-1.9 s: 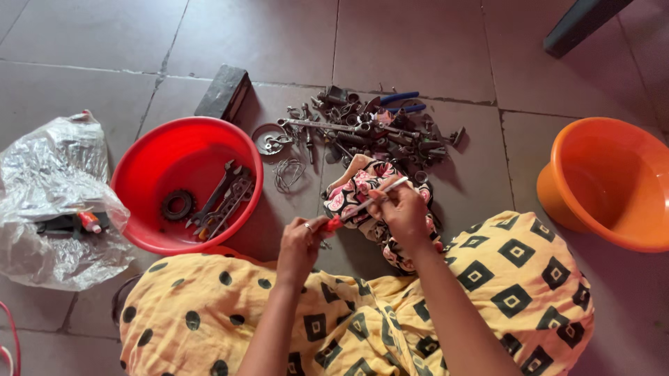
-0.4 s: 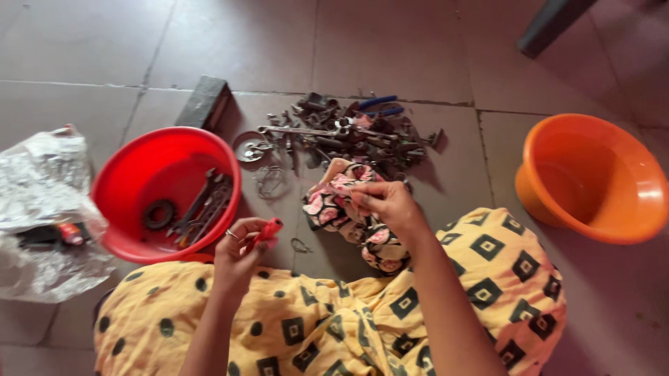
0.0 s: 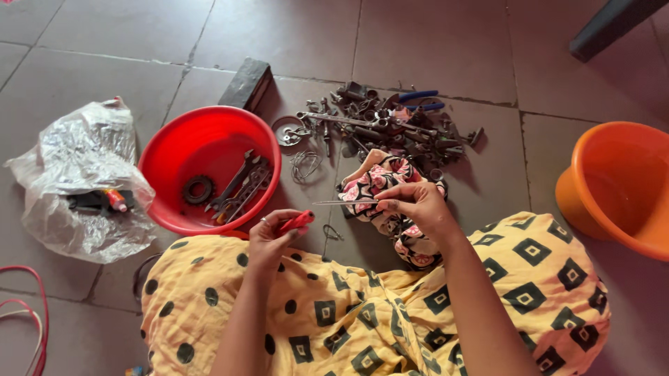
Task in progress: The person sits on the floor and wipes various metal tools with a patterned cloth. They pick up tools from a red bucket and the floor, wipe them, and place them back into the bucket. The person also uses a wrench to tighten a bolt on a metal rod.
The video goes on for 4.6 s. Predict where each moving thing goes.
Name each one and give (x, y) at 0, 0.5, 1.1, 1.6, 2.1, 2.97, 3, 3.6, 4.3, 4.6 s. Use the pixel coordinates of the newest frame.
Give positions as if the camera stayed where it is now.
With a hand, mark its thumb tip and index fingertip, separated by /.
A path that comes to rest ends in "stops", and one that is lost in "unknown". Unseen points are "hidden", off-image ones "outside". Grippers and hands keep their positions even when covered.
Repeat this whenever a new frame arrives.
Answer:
red screwdriver handle: (297, 221) (295, 223) (302, 227) (302, 229) (305, 231) (306, 238) (305, 239) (295, 228) (296, 237) (293, 237)
metal screwdriver shaft: (347, 203) (347, 210) (350, 211) (349, 216) (346, 221) (332, 232) (331, 233) (341, 205) (339, 224) (336, 227)
left hand: (301, 229)/(299, 214) (301, 230)/(299, 215) (304, 235)/(306, 219) (308, 237)/(310, 221) (308, 239)/(311, 227) (304, 234)/(309, 235) (303, 234)/(307, 236) (275, 210)/(300, 223) (266, 206)/(301, 234) (267, 206)/(299, 236)
right hand: (383, 203)/(378, 197) (380, 209)/(375, 201) (384, 204)/(380, 199) (379, 209)/(375, 206) (358, 219)/(355, 216) (345, 230)/(341, 226) (342, 231)/(339, 228) (365, 204)/(367, 218) (364, 220)/(367, 225) (364, 221)/(363, 219)

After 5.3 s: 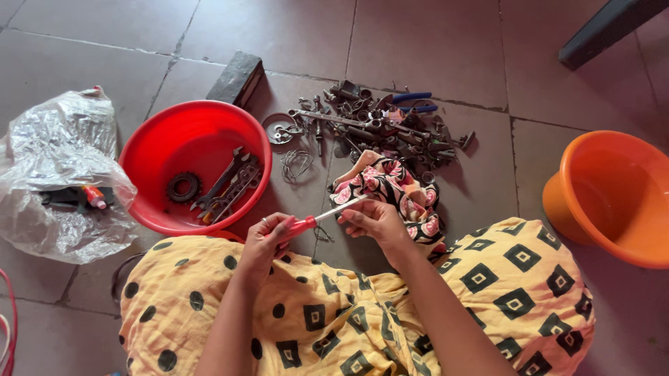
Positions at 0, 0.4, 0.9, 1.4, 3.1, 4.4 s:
red screwdriver handle: (297, 228) (301, 229) (298, 221) (308, 226) (297, 202) (230, 203)
metal screwdriver shaft: (339, 209) (347, 212) (336, 195) (333, 214) (323, 164) (247, 177)
pink and black patterned cloth: (391, 196) (391, 196) (378, 206) (380, 190) (381, 207) (381, 207)
left hand: (289, 220)/(295, 224) (299, 228)/(302, 231) (293, 223)/(300, 222) (298, 226)/(307, 227) (285, 205)/(296, 205) (169, 211)/(153, 197)
right hand: (350, 213)/(345, 215) (347, 218)/(343, 215) (395, 204)/(399, 197) (344, 222)/(340, 217) unknown

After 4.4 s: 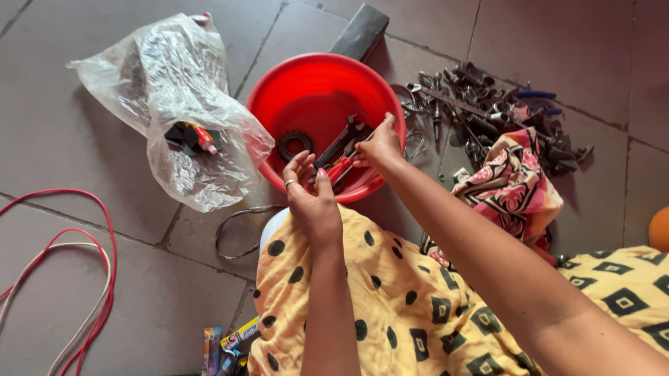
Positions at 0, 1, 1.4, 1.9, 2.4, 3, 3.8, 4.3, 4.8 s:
red screwdriver handle: (337, 170) (350, 178) stops
pink and black patterned cloth: (504, 196) (504, 196) (504, 196) (504, 196) (492, 214) (489, 235) (506, 239) (486, 240) (542, 212)
long silver ring spanner: (452, 101) (452, 101) (452, 101) (452, 101) (452, 101) (452, 101) (470, 116) (525, 156) (459, 215)
left hand: (320, 171)/(305, 154) (330, 163)/(330, 151) (330, 180)/(330, 169) (345, 183)/(348, 168) (429, 182)/(444, 157) (468, 144)/(480, 122) (469, 115)/(475, 100) (502, 165)/(500, 158) (456, 238)/(451, 234)
right hand: (370, 132)/(378, 124) (648, 195)/(660, 145) outside (626, 245)/(610, 198) (524, 196)/(515, 181) (521, 218)/(509, 212) (530, 220)/(515, 214) (505, 204)/(500, 206) (599, 174)/(581, 170)

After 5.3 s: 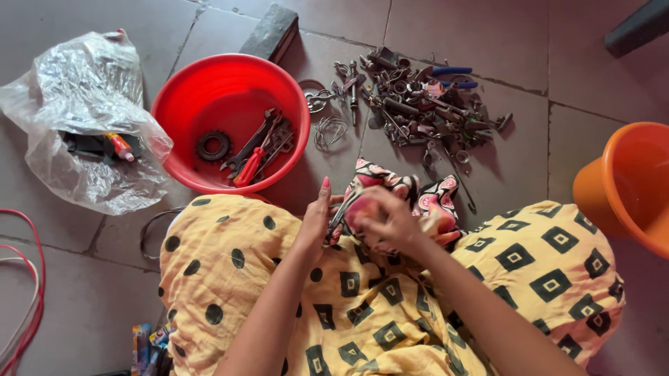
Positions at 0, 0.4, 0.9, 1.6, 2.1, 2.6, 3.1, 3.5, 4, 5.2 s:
pink and black patterned cloth: (399, 207) (407, 200) (405, 204) (401, 200) (392, 205) (401, 203) (402, 195) (387, 196) (408, 191) (397, 193)
long silver ring spanner: (339, 214) (344, 203) (346, 185) (340, 194) (341, 184) (337, 206) (341, 198) (336, 189) (343, 196) (348, 170)
left hand: (325, 181)/(351, 198) (322, 181)/(346, 197) (326, 180)/(349, 198) (324, 179)/(342, 204) (313, 175)/(333, 202) (300, 178)/(348, 207) (304, 173)/(348, 204) (304, 171)/(330, 200) (305, 173)/(335, 189) (310, 161)/(337, 186)
right hand: (360, 222)/(356, 201) (367, 212)/(363, 197) (356, 225)/(350, 210) (355, 187)/(351, 179) (339, 209)/(339, 201) (352, 205)/(349, 186) (359, 184)/(358, 174) (347, 213)/(341, 200) (358, 185)/(361, 172) (343, 209)/(345, 199)

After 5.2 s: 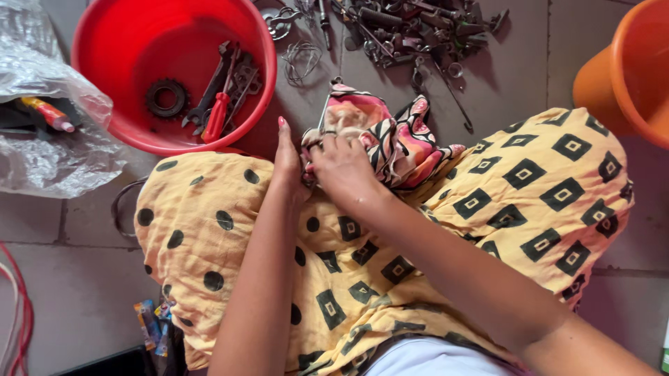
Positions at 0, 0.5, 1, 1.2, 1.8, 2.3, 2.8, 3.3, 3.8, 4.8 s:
pink and black patterned cloth: (376, 141) (386, 145) (383, 158) (380, 163) (405, 154) (392, 166) (380, 154) (379, 142) (379, 141) (386, 137)
long silver ring spanner: (322, 123) (318, 150) (323, 153) (321, 149) (331, 127) (325, 139) (322, 133) (317, 144) stops
left hand: (280, 119)/(313, 142) (275, 135)/(312, 149) (287, 143)/(320, 160) (286, 143)/(318, 160) (323, 160)/(315, 138) (318, 171)/(302, 149) (315, 161)/(315, 163) stops
right hand: (323, 166)/(324, 155) (332, 158)/(327, 144) (343, 171)/(337, 165) (358, 159)/(352, 156) (444, 138)/(430, 128) (374, 169)/(366, 152) (320, 166)/(321, 158) (329, 126)/(336, 120) stops

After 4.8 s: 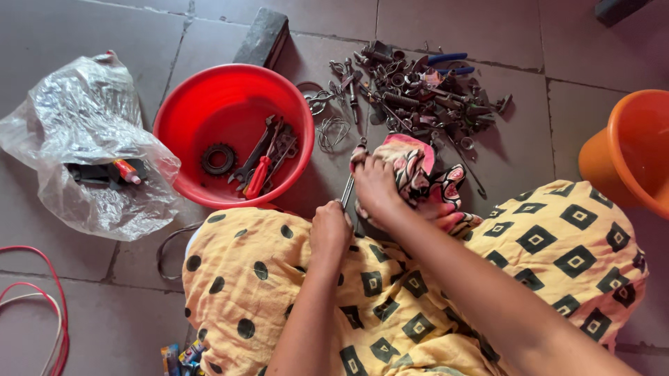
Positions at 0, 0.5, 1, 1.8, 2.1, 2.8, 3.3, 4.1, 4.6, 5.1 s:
pink and black patterned cloth: (412, 186) (410, 191) (408, 196) (412, 196) (411, 192) (432, 212) stops
long silver ring spanner: (348, 188) (350, 188) (353, 182) (351, 182) (349, 182) (356, 174) (354, 174) stops
left hand: (343, 210)/(341, 211) (341, 210)/(342, 212) (344, 210)/(345, 211) (341, 208)/(342, 211) (342, 209)/(340, 210) (349, 202)/(341, 200) (343, 207)/(340, 201) (341, 210)/(339, 207) (344, 213)/(340, 212) (349, 186)/(364, 200)
right hand: (359, 176)/(364, 170) (359, 182)/(361, 172) (360, 196)/(363, 191) (358, 197)/(361, 192) (359, 178)/(363, 173) (395, 210)/(398, 198) stops

